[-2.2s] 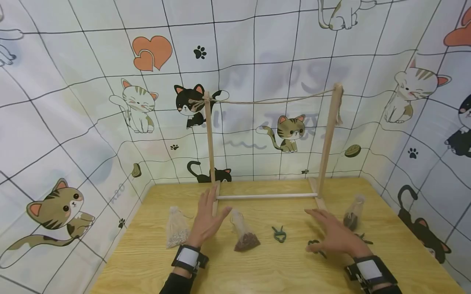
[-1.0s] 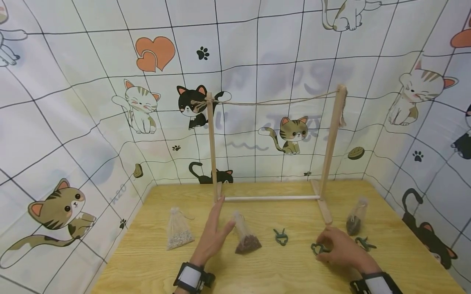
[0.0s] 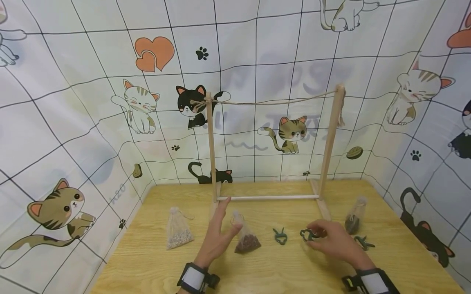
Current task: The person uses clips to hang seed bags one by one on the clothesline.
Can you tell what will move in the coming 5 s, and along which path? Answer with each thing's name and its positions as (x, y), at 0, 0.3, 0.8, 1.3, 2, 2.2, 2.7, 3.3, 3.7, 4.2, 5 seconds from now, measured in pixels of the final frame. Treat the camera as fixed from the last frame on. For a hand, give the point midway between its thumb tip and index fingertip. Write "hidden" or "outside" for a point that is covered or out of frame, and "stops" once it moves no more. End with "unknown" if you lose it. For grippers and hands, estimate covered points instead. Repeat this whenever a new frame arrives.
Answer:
green plastic clip: (308, 235) (300, 228) (286, 224) (279, 225) (276, 227) (275, 227) (272, 224) (270, 223) (271, 222) (280, 218) (296, 214)
left hand: (237, 211) (246, 211) (261, 216) (272, 219) (271, 225) (271, 224) (269, 221) (268, 222) (266, 218) (244, 208) (191, 204)
right hand: (309, 237) (301, 230) (289, 225) (279, 226) (274, 228) (274, 225) (278, 219) (278, 222) (281, 220) (291, 217) (308, 213)

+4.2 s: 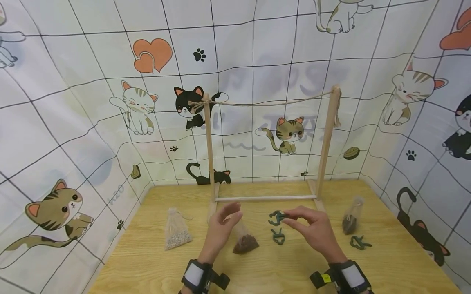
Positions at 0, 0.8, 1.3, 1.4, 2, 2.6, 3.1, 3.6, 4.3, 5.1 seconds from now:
green plastic clip: (277, 218) (293, 214) (296, 214) (297, 214) (298, 215) (297, 210) (292, 192) (286, 169) (271, 130) (250, 103)
mesh bag of pale seeds: (177, 230) (177, 230) (177, 230) (177, 230) (178, 230) (180, 228) (187, 209) (202, 186) (219, 157) (227, 136)
left hand: (242, 208) (189, 204) (172, 216) (172, 218) (175, 226) (182, 222) (193, 203) (206, 182) (221, 152) (227, 130)
right hand: (288, 217) (305, 213) (309, 214) (309, 214) (310, 214) (309, 210) (305, 193) (299, 168) (284, 127) (260, 98)

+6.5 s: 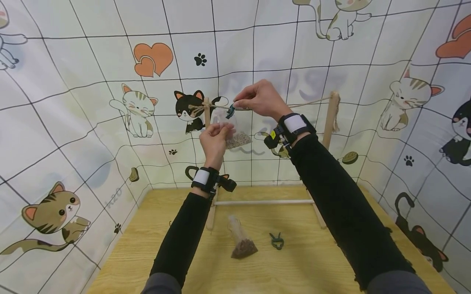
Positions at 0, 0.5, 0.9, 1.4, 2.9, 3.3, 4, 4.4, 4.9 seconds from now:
green plastic clip: (231, 111) (230, 114) (231, 115) (234, 120) (234, 124) stops
left hand: (232, 124) (233, 123) (233, 126) (235, 131) (228, 142) (228, 158) (234, 191) (238, 205) (242, 212)
right hand: (238, 104) (236, 107) (236, 111) (238, 117) (263, 126) (281, 147) (291, 190) (290, 210) (283, 225)

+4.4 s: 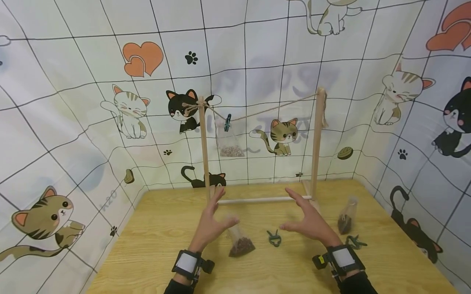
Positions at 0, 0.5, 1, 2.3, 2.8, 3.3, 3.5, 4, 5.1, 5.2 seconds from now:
green plastic clip: (274, 238) (274, 238) (273, 236) (266, 214) (259, 207) (259, 206) (258, 206) (256, 210) (258, 221) (258, 220)
left hand: (233, 204) (237, 211) (240, 213) (245, 204) (256, 206) (261, 210) (258, 208) (257, 210) (259, 221) (259, 220)
right hand: (286, 207) (279, 222) (276, 235) (269, 216) (263, 211) (265, 210) (265, 209) (268, 208) (267, 216) (267, 215)

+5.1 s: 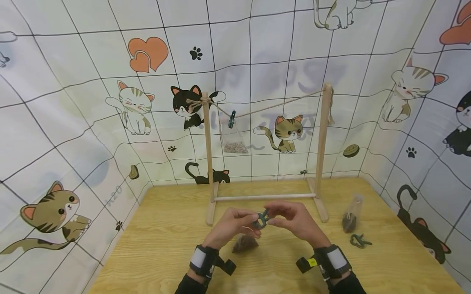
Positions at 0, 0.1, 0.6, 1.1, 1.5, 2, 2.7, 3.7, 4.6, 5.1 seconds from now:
green plastic clip: (262, 219) (262, 218) (270, 207) (285, 198) (294, 196) (296, 195) (296, 195) (293, 155) (285, 115) (276, 104)
mesh bag of reddish-brown seeds: (244, 242) (244, 242) (244, 242) (244, 242) (244, 242) (243, 235) (246, 234) (263, 176) (271, 142) (271, 134)
left hand: (263, 219) (262, 217) (249, 202) (236, 203) (238, 222) (244, 237) (246, 233) (265, 173) (271, 138) (270, 129)
right hand: (271, 214) (271, 213) (281, 205) (296, 197) (306, 196) (307, 196) (309, 194) (306, 154) (296, 112) (287, 99)

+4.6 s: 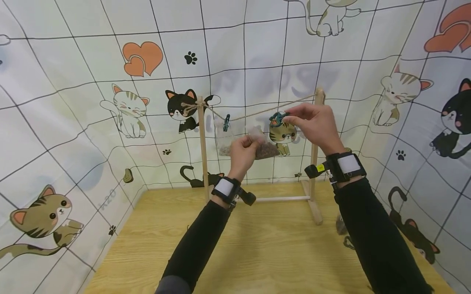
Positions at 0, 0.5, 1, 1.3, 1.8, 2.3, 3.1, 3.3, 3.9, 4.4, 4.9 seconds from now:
green plastic clip: (277, 118) (269, 108) (264, 108) (263, 111) (261, 116) (260, 117) (262, 122) stops
mesh bag of reddish-brown seeds: (263, 145) (264, 137) (264, 135) (264, 135) (264, 135) (264, 137) (263, 144) (264, 145) (260, 144) stops
left hand: (265, 140) (263, 132) (265, 129) (265, 129) (264, 130) (265, 131) (265, 128) (264, 126) (262, 138) (254, 156) (237, 175)
right hand: (289, 115) (279, 103) (274, 102) (272, 105) (269, 111) (266, 115) (267, 122) (267, 122) (279, 132) (301, 149) (325, 167)

